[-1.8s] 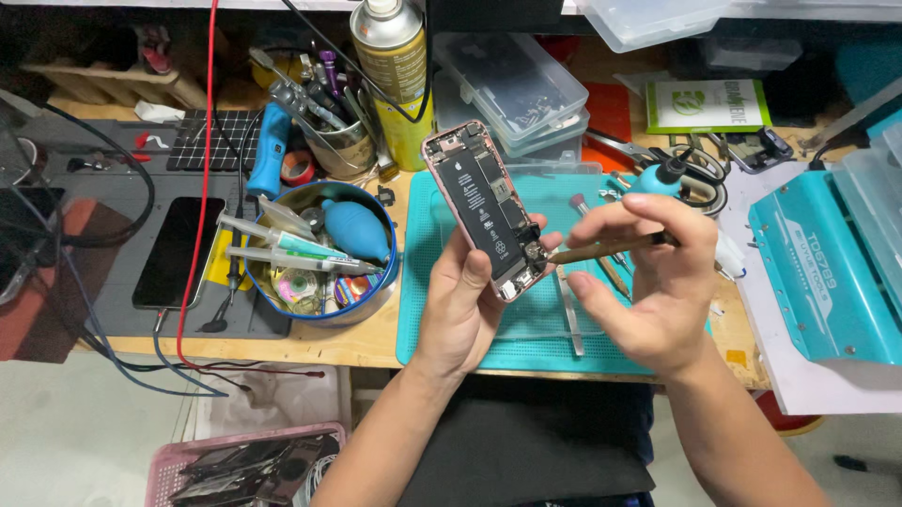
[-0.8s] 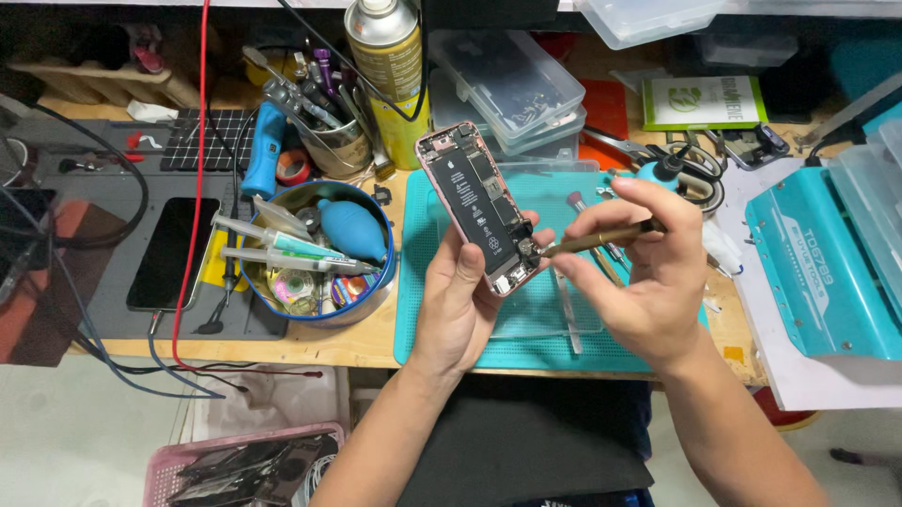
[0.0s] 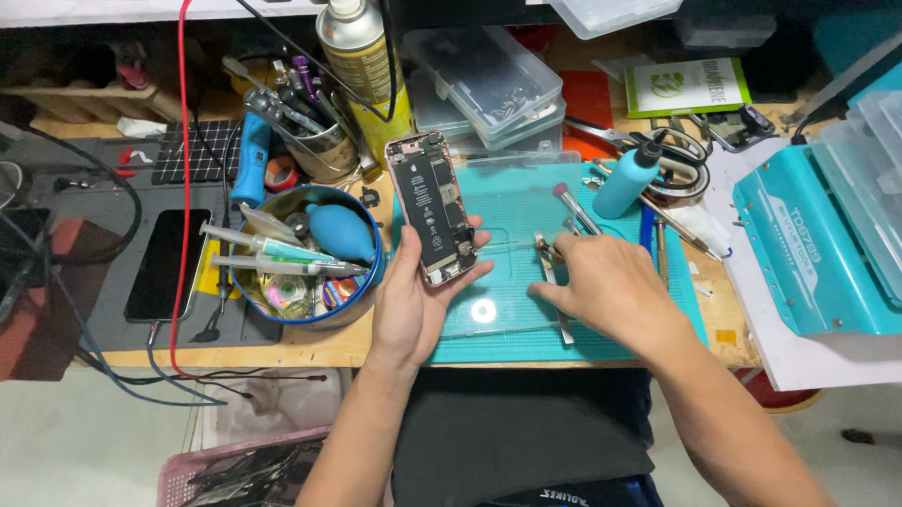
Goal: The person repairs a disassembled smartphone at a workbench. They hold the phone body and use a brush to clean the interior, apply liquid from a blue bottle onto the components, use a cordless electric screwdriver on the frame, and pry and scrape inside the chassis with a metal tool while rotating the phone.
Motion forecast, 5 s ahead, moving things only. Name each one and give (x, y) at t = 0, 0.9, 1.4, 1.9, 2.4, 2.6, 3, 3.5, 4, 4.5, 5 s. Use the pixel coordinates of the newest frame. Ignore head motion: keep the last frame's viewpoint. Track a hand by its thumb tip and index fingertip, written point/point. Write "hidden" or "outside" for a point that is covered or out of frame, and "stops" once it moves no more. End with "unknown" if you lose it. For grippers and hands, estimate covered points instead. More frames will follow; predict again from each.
opened rose-gold smartphone body: (431, 208) (503, 217) (523, 227) (521, 235) (483, 212) (460, 201) (449, 199) (487, 220) (488, 221) (494, 226) (506, 233)
brass precision screwdriver: (550, 251) (517, 285) (497, 288) (507, 285) (520, 249) (549, 233) (561, 248) (582, 238) (582, 243) (586, 214) (587, 201)
flat metal pry tool: (555, 293) (555, 293) (555, 293) (555, 293) (555, 293) (555, 293) (558, 259) (574, 226) (570, 232) (569, 215) (567, 213)
small black phone speaker module: (464, 248) hidden hidden hidden hidden (493, 242) (478, 245) (500, 277) (499, 280) (499, 288) (508, 297)
left hand: (403, 228)/(448, 204) (460, 225)/(508, 232) (481, 230)/(523, 254) (482, 231)/(525, 256) (450, 220)/(498, 222) (432, 216)/(479, 197) (455, 233)/(469, 194) (467, 241)/(499, 215) (468, 247)/(497, 214) (484, 270)/(506, 224) (501, 281)/(516, 235)
right hand: (540, 288)/(568, 261) (509, 302)/(502, 280) (510, 309)/(524, 292) (514, 309)/(524, 296) (512, 277)/(519, 265) (523, 264)/(540, 249) (555, 260)/(575, 264) (557, 238)/(559, 235) (557, 240)/(561, 233) (559, 222)/(557, 228) (568, 210)/(563, 219)

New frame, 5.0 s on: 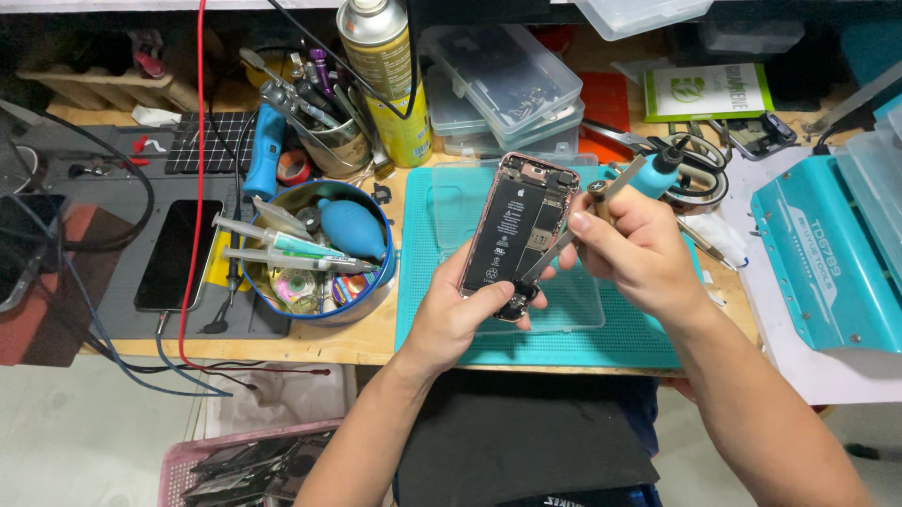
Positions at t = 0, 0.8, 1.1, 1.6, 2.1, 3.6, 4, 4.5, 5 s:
opened rose-gold smartphone body: (517, 235) (502, 227) (502, 226) (509, 226) (505, 223) (497, 224) (521, 244) (507, 232) (479, 215)
brass precision screwdriver: (602, 206) (617, 222) (617, 226) (617, 212) (612, 211) (613, 294) (615, 222) (633, 225) (603, 282)
flat metal pry tool: (585, 218) (594, 225) (599, 226) (594, 222) (589, 223) (550, 275) (596, 234) (594, 238) (599, 271)
small black phone speaker module: (517, 300) (513, 292) (513, 292) hidden hidden (506, 290) (516, 311) (518, 296) (515, 270)
left hand: (511, 284)/(528, 237) (499, 280)/(512, 222) (502, 278)/(515, 222) (521, 282)/(524, 228) (519, 282)/(519, 226) (496, 268)/(506, 226) (509, 286)/(524, 234) (509, 272)/(518, 230) (499, 259)/(493, 215)
right hand: (581, 214)/(576, 223) (584, 228)/(583, 227) (587, 231)/(583, 227) (587, 219)/(585, 222) (587, 218)/(581, 227) (591, 283)/(566, 272) (581, 246)/(572, 248) (588, 237)/(582, 237) (574, 262)/(572, 253)

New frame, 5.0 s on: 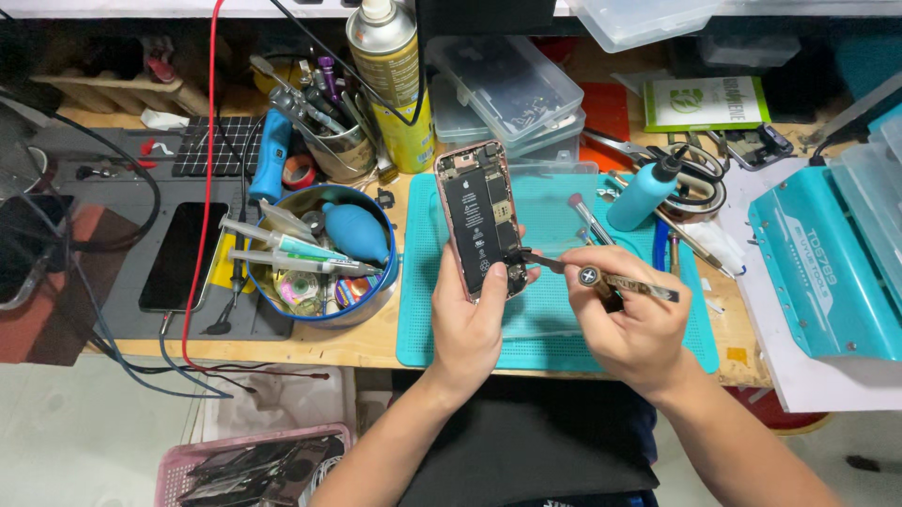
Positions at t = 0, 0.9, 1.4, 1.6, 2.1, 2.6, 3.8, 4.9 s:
opened rose-gold smartphone body: (481, 220) (467, 217) (475, 218) (474, 214) (484, 209) (494, 222) (503, 230) (487, 224)
brass precision screwdriver: (603, 287) (644, 248) (638, 232) (643, 242) (567, 258) (549, 269) (559, 280) (583, 274)
flat metal pry tool: (599, 276) (602, 244) (594, 237) (605, 240) (559, 241) hidden (542, 250) (574, 243)
small black phone speaker module: (516, 275) (508, 274) (512, 275) (510, 268) (512, 256) (519, 275) (531, 283) (544, 276)
left hand: (501, 264)/(495, 220) (491, 262)/(481, 212) (495, 267)/(488, 212) (496, 264)/(484, 208) (488, 249)/(489, 193) (489, 257)/(501, 205) (501, 268)/(501, 210) (501, 275)/(497, 212)
right hand: (574, 267)/(572, 258) (587, 247)/(576, 242) (594, 235)/(582, 235) (591, 242)/(580, 239) (536, 260)/(521, 223) (523, 297)/(525, 240) (542, 309)/(537, 267) (552, 302)/(553, 259)

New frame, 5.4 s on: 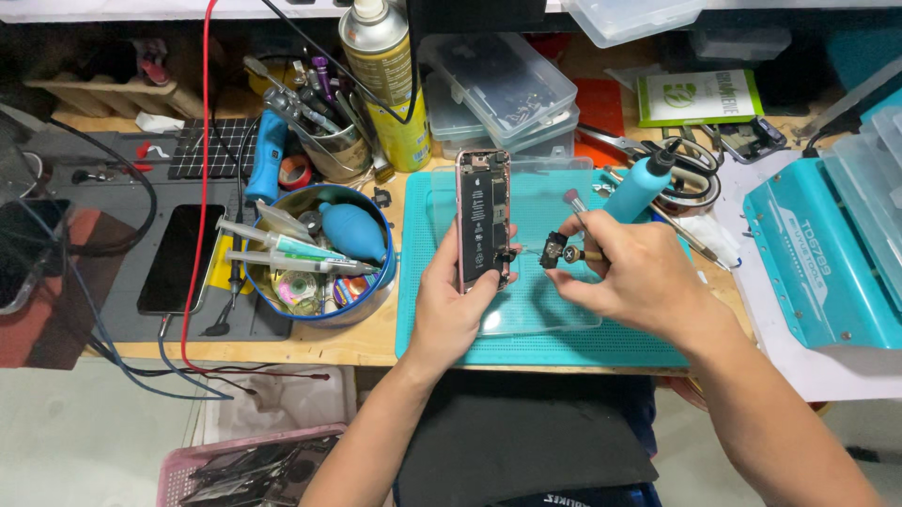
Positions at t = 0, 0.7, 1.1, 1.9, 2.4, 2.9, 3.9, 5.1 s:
opened rose-gold smartphone body: (483, 221) (483, 228) (482, 227) (484, 212) (500, 209) (472, 213) (445, 222) (479, 289)
brass precision screwdriver: (586, 255) (596, 249) (590, 256) (638, 265) (665, 243) (623, 243) (627, 246) (584, 257)
flat metal pry tool: (582, 225) (596, 226) (586, 230) (587, 255) (605, 237) (631, 298) (639, 301) (639, 301)
left hand: (496, 272)/(483, 205) (489, 279)/(491, 214) (468, 250)/(492, 212) (443, 217)/(504, 199) (455, 212)/(519, 193) (459, 232)/(479, 188) (460, 259)/(451, 189) (471, 303)/(492, 226)
right hand: (556, 279)/(567, 234) (561, 272)/(579, 230) (555, 278)/(562, 233) (586, 260)/(571, 248) (613, 234)/(592, 232) (608, 251)/(619, 255) (654, 220)/(616, 225) (570, 288)/(546, 255)

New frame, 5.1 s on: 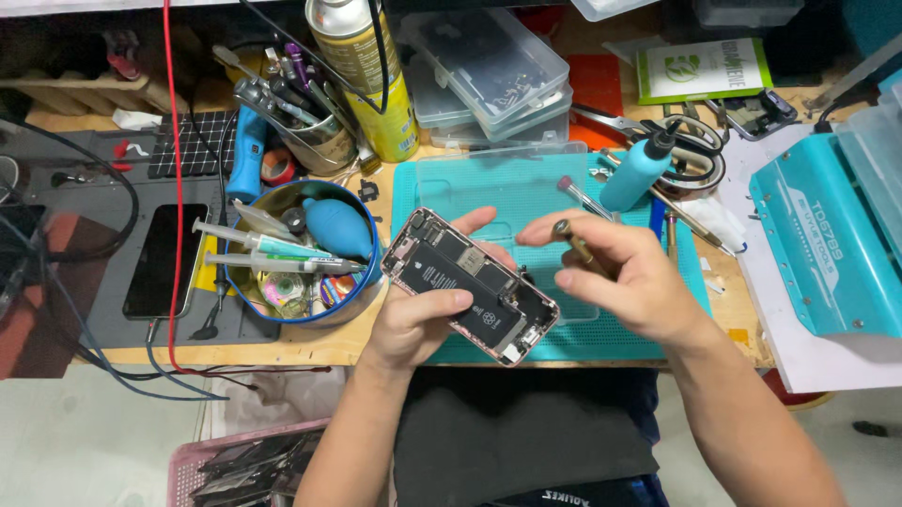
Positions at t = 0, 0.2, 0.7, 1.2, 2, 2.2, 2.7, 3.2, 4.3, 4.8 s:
opened rose-gold smartphone body: (471, 286) (476, 273) (471, 263) (451, 255) (449, 256) (462, 258) (468, 257) (473, 255) (459, 263) (459, 270)
brass precision screwdriver: (581, 248) (575, 261) (564, 270) (571, 234) (620, 233) (610, 245) (589, 251) (578, 246) (578, 256) (567, 337)
small black phone speaker module: hidden hidden hidden (551, 274) (569, 261) (582, 260) (565, 256) (548, 252) (531, 278) (538, 283)
left hand: (463, 301)/(484, 218) (473, 287)/(480, 241) (472, 271)/(480, 239) (447, 261)/(457, 223) (445, 265)/(448, 223) (468, 273)/(471, 241) (483, 278)/(487, 248) (487, 275)/(492, 250) (477, 277)/(483, 255) (472, 286)/(475, 259)
right hand: (566, 281)/(541, 247) (546, 288)/(528, 265) (553, 311)/(527, 278) (565, 267)/(533, 245) (581, 269)/(573, 236) (578, 280)/(570, 253) (559, 278)/(562, 265) (557, 265)/(556, 250) (538, 284)/(547, 250) (547, 301)/(531, 278)

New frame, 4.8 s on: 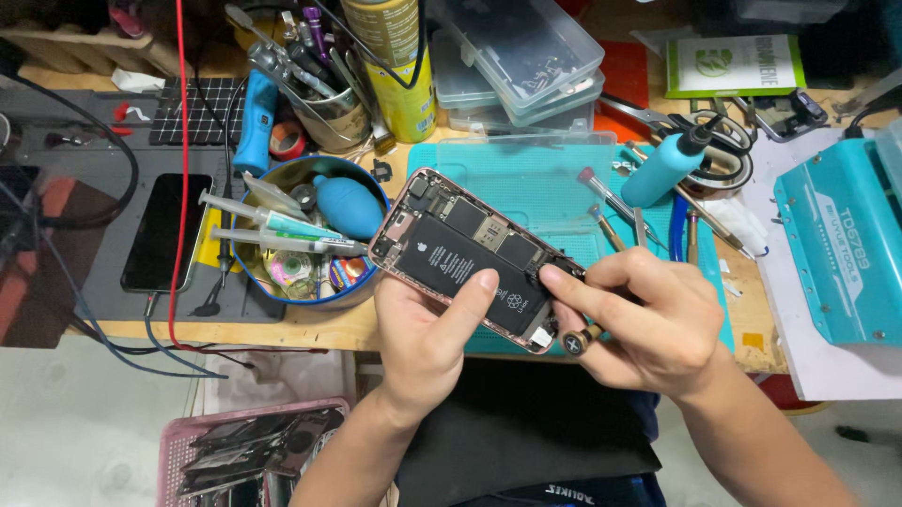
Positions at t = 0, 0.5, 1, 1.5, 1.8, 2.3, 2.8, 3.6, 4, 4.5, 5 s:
opened rose-gold smartphone body: (476, 261) (486, 260) (491, 257) (482, 268) (480, 266) (472, 214) (480, 218) (471, 272) (472, 275) (466, 262) (490, 199)
brass precision screwdriver: (585, 335) (596, 340) (595, 343) (632, 290) (630, 285) (627, 221) (687, 252) (625, 268) (619, 265) (615, 238) (617, 248)
small black phone speaker module: (560, 279) (562, 284) (557, 287) (564, 292) (564, 290) (530, 237) (555, 229) (522, 218) (522, 221) (514, 212) (546, 240)
left hand: (489, 277)/(494, 250) (486, 268)/(485, 225) (485, 260)/(489, 223) (501, 293)/(509, 267) (497, 290)/(501, 261) (501, 265)/(506, 188) (541, 290)/(516, 181) (551, 282)/(488, 211) (552, 284)/(489, 213) (542, 276)/(485, 203) (519, 268)/(532, 211)
right hand: (565, 297)/(552, 273) (571, 303)/(557, 273) (564, 305)/(553, 274) (574, 277)/(578, 256) (575, 280)/(580, 257) (587, 236)/(563, 212) (650, 266)/(666, 243) (590, 285)/(674, 233) (588, 279)/(658, 232) (587, 250)/(636, 191) (591, 261)/(664, 190)

